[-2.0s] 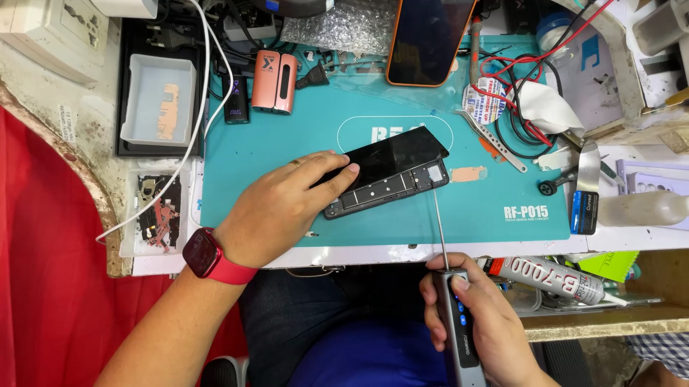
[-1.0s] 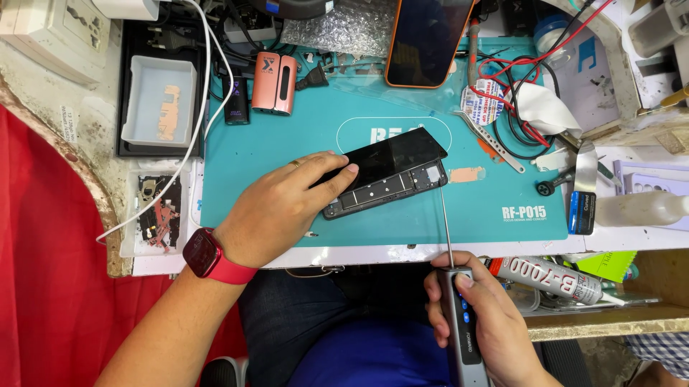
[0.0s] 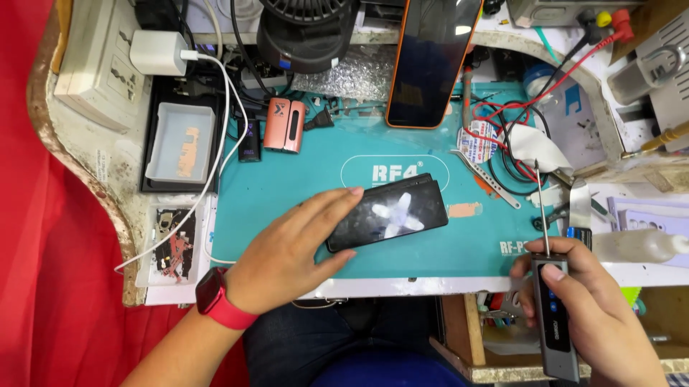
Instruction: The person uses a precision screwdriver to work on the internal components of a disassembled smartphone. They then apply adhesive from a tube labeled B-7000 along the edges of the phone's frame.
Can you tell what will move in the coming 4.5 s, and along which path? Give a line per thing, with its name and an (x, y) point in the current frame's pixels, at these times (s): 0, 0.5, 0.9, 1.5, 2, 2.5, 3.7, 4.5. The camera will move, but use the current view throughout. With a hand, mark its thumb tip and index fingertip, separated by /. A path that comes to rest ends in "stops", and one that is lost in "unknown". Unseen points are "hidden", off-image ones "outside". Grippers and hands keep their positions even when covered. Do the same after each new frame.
black smartphone with loose screen: (388, 213) (380, 209) (373, 214) (382, 229) (388, 227) (389, 223) (379, 228) (375, 215)
gray electric precision screwdriver: (553, 310) (504, 245) (498, 305) (532, 294) (534, 300) (533, 300) (492, 330) (527, 227)
left hand: (354, 252)/(359, 191) (338, 244)/(306, 187) (336, 189)/(332, 155) (350, 229)/(384, 202) (354, 241)/(386, 195) (358, 240)/(379, 200) (357, 255)/(366, 201) (373, 247)/(359, 192)
right hand: (547, 268)/(531, 256) (499, 196)/(473, 192) (501, 255)/(469, 247) (545, 246)/(514, 237) (548, 249)/(512, 241) (545, 249)/(509, 241) (502, 291)/(474, 271) (508, 225)/(513, 200)

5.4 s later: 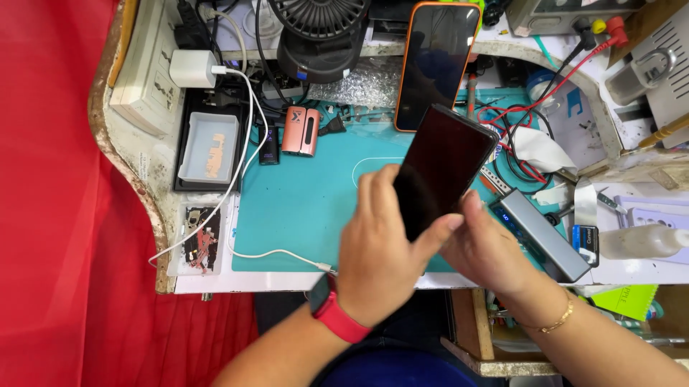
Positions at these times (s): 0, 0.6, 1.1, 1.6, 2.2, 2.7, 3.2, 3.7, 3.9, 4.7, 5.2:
black smartphone with loose screen: (441, 174) (426, 217) (422, 214) (429, 214) (433, 219) (432, 225) (430, 222) (447, 198) (447, 194) (442, 186) (451, 185)
white charging cable: (236, 204) (236, 204) (236, 204) (236, 204) (236, 204) (236, 204) (236, 204) (236, 204) (233, 205) (266, 196) (274, 195)
left hand: (457, 219)/(398, 167) (407, 217)/(358, 150) (434, 213)/(398, 169) (406, 205)/(381, 161) (408, 226)/(379, 176) (400, 240)/(372, 181) (411, 213)/(378, 167) (339, 208)/(335, 173) (316, 269)/(315, 259) (375, 242)/(374, 248) (390, 247)/(386, 255)
right hand: (467, 196)/(444, 229) (457, 220)/(414, 224) (449, 234)/(407, 183) (460, 215)/(412, 201) (468, 219)/(404, 211) (471, 231)/(418, 220) (463, 222)/(412, 217) (480, 180)/(418, 178) (482, 176)/(423, 170) (500, 156)/(431, 153) (504, 154)/(441, 152)

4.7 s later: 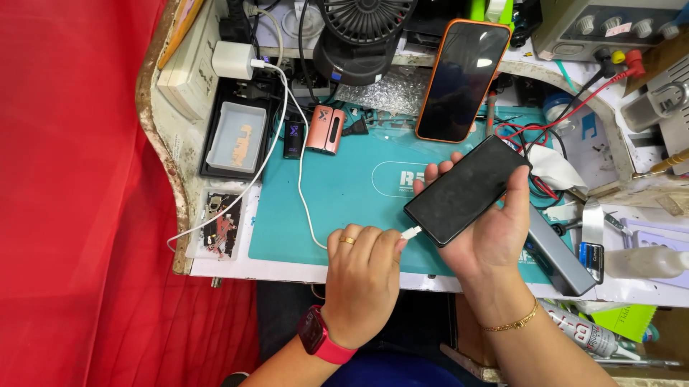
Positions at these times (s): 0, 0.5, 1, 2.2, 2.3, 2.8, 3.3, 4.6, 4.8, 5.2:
black smartphone with loose screen: (466, 190) (475, 190) (479, 193) (454, 191) (448, 173) (436, 165) (453, 187) (446, 187) stops
white charging cable: (299, 185) (305, 185) (306, 185) (305, 158) stops
left hand: (399, 238)/(397, 244) (414, 244)/(408, 252) (419, 246)/(414, 254) (453, 170)/(469, 154) (432, 146)/(462, 148) (414, 138)/(463, 169) (451, 171)/(478, 167) (447, 165)/(473, 172) stops
right hand: (525, 167)/(459, 158) (529, 165)/(468, 159) (526, 167)/(469, 163) (503, 176)/(473, 147) (501, 185)/(515, 140) (398, 265)/(399, 208) (503, 175)/(519, 148) (500, 180)/(509, 162) stops

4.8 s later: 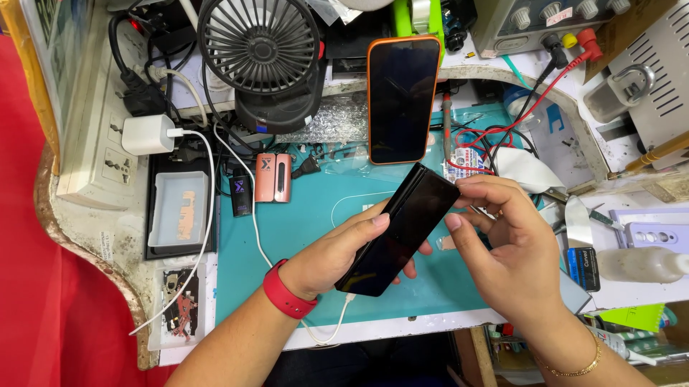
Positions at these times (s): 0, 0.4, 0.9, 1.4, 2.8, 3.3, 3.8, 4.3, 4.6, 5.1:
black smartphone with loose screen: (398, 231) (401, 232) (401, 232) (402, 232) (393, 239) (383, 253) (378, 249) (380, 241) (390, 232) (392, 232)
gray electric precision screwdriver: (573, 292) (573, 292) (573, 292) (573, 292) (573, 292) (573, 292) (573, 292) (573, 292) (573, 292) (513, 243)
left hand: (389, 216)/(428, 204) (392, 216)/(428, 202) (389, 219)/(428, 202) (391, 236)/(424, 205) (398, 256)/(426, 208) (398, 251)/(417, 230) (393, 244)/(413, 211) (399, 245)/(417, 213) (396, 251)/(420, 212) (387, 258)/(417, 212)
right hand: (456, 218)/(461, 190) (458, 215)/(464, 190) (464, 210)/(470, 200) (469, 206)/(472, 201) (420, 246)/(413, 235) (418, 231)/(421, 243) (422, 230)/(409, 240) (458, 218)/(428, 228) (445, 208)/(467, 194) (486, 259)/(505, 216)

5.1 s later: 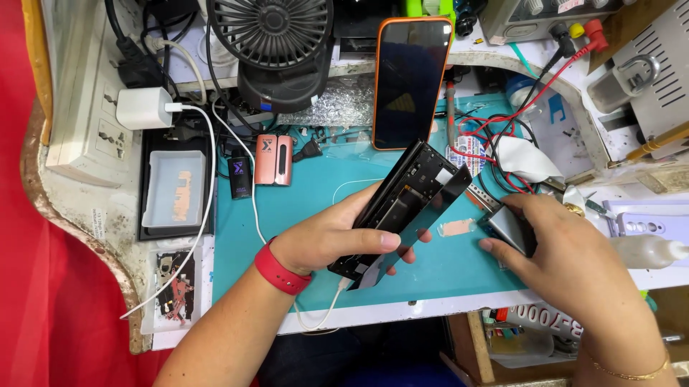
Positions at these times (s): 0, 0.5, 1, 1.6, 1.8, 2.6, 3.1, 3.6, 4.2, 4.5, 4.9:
black smartphone with loose screen: (401, 215) (396, 243) (400, 270) (399, 275) (397, 273) stops
gray electric precision screwdriver: (512, 231) (569, 254) (615, 279) (597, 266) (595, 263) (593, 261) (611, 266) (609, 265) (609, 261) stops
left hand: (397, 240)/(424, 197) (390, 275)/(429, 241) (386, 295)/(427, 281) (389, 292)/(428, 284) (388, 290)/(423, 285) (387, 289)/(426, 282) (382, 283)/(422, 282) (385, 284)/(424, 281) (384, 285)/(421, 283) (384, 280)/(424, 277) (386, 279)/(424, 275)
right hand: (486, 246)/(505, 205) (564, 235)/(547, 199) (608, 289)/(560, 246) (576, 280)/(525, 243) (572, 277)/(523, 240) (571, 274)/(522, 238) (593, 277)/(543, 238) (592, 277)/(542, 236) (589, 273)/(541, 232) (589, 271)/(543, 231) (589, 271)/(546, 229)

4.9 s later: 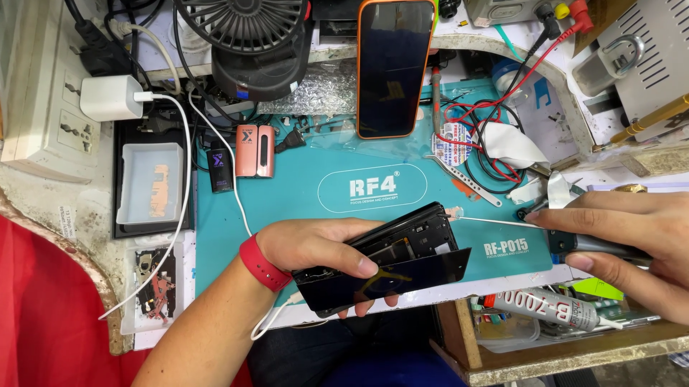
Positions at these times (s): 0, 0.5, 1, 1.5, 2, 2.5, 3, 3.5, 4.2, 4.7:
black smartphone with loose screen: (382, 261) (382, 271) (382, 273) (381, 273) (381, 273) (382, 273) (382, 272) (380, 271) (385, 228) (385, 225)
gray electric precision screwdriver: (594, 244) (569, 248) (571, 246) (561, 247) (554, 249) (546, 249) (536, 250) (584, 203) (477, 213) (493, 221)
left hand: (372, 271)/(411, 265) (375, 283)/(413, 278) (377, 285)/(409, 282) (375, 283)/(409, 281) (377, 284)/(407, 282) (378, 283)/(405, 284) (378, 283)/(408, 284) (377, 296)/(407, 285) (387, 253)/(416, 213) (387, 247)/(416, 207)
right hand: (576, 257)/(533, 215) (551, 264)/(503, 229) (554, 261)/(506, 227) (543, 260)/(495, 228) (536, 262)/(488, 230) (527, 262)/(482, 231) (518, 260)/(472, 235) (569, 220)/(542, 162) (458, 219)/(476, 188) (471, 231)/(495, 191)

